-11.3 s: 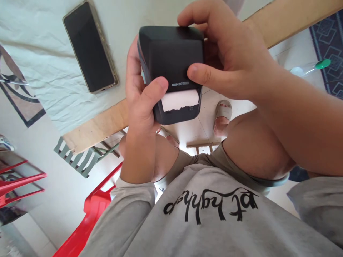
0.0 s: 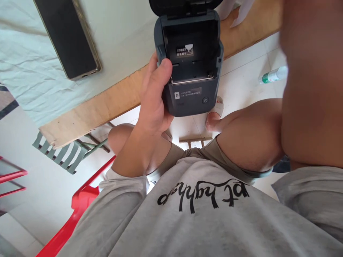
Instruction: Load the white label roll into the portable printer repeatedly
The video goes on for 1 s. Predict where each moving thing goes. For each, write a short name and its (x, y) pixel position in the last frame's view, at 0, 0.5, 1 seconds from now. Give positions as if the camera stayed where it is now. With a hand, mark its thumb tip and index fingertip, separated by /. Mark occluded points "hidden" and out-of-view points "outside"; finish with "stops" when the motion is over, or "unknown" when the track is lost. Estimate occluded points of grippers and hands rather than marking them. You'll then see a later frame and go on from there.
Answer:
left hand: (159, 45)/(177, 52) (162, 48)/(178, 50) (163, 51)/(175, 62)

